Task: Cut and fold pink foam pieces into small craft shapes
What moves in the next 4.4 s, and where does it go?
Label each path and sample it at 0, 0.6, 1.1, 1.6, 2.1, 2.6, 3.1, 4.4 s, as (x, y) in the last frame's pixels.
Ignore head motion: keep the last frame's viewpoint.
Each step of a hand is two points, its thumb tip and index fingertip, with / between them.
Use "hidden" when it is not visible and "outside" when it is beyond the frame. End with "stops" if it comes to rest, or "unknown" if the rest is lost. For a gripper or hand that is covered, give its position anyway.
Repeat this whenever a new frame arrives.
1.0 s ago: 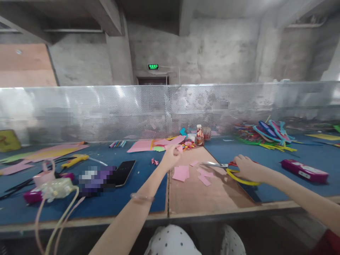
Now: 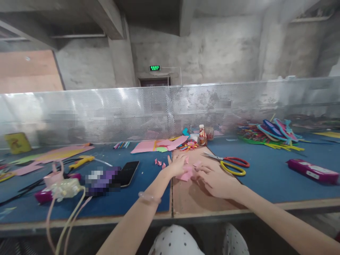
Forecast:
small pink foam square: (187, 169) (184, 155) (179, 151) (175, 154) (177, 155) stops
left hand: (189, 171)/(188, 157) (184, 158)/(187, 153) (177, 150)/(174, 146) unknown
right hand: (204, 183)/(197, 177) (200, 165)/(198, 165) (183, 147)/(182, 151) (180, 150)/(180, 154) (178, 153)/(176, 154) (180, 150)/(181, 155) (181, 152)/(180, 153) (183, 156)/(176, 152)

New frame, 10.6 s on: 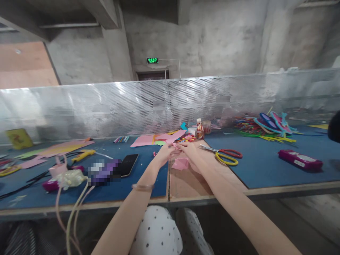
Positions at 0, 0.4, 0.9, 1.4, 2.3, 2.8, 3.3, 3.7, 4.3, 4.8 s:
right hand: (177, 145)/(175, 144) (178, 145)/(175, 144) (177, 145)/(175, 144) (176, 145)/(174, 145) (177, 146)/(177, 149) (178, 152)/(178, 153) (181, 143)/(181, 145) stops

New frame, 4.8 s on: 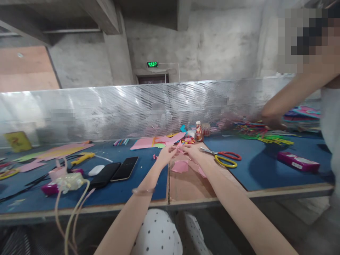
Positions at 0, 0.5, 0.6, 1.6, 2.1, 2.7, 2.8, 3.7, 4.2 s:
right hand: (179, 147)/(178, 149) (179, 147)/(178, 148) (179, 148)/(178, 148) (176, 152)/(177, 153) (175, 154)/(177, 152) unknown

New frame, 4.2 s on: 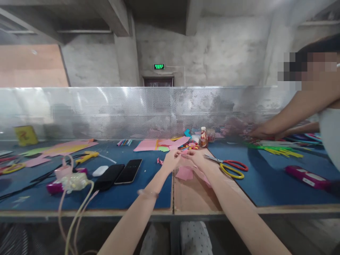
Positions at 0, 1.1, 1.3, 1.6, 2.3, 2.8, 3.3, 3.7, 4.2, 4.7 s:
right hand: (183, 154)/(184, 155) (184, 155)/(185, 156) (184, 155)/(186, 157) (183, 156)/(186, 159) (184, 156)/(185, 156) (186, 155)/(185, 156) (186, 154)/(185, 156) (187, 153)/(185, 154) (188, 151)/(192, 157) (187, 152)/(193, 157)

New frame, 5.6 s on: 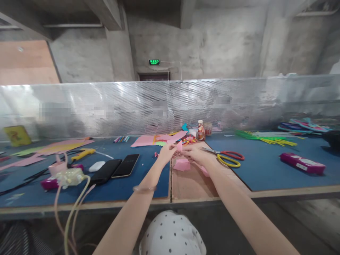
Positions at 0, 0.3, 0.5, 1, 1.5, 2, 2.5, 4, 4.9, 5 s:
right hand: (180, 152)/(184, 155) (182, 148)/(185, 152) (182, 148)/(185, 153) (180, 150)/(182, 153) (179, 147)/(180, 148) (180, 151)/(177, 147) (182, 149)/(179, 148) stops

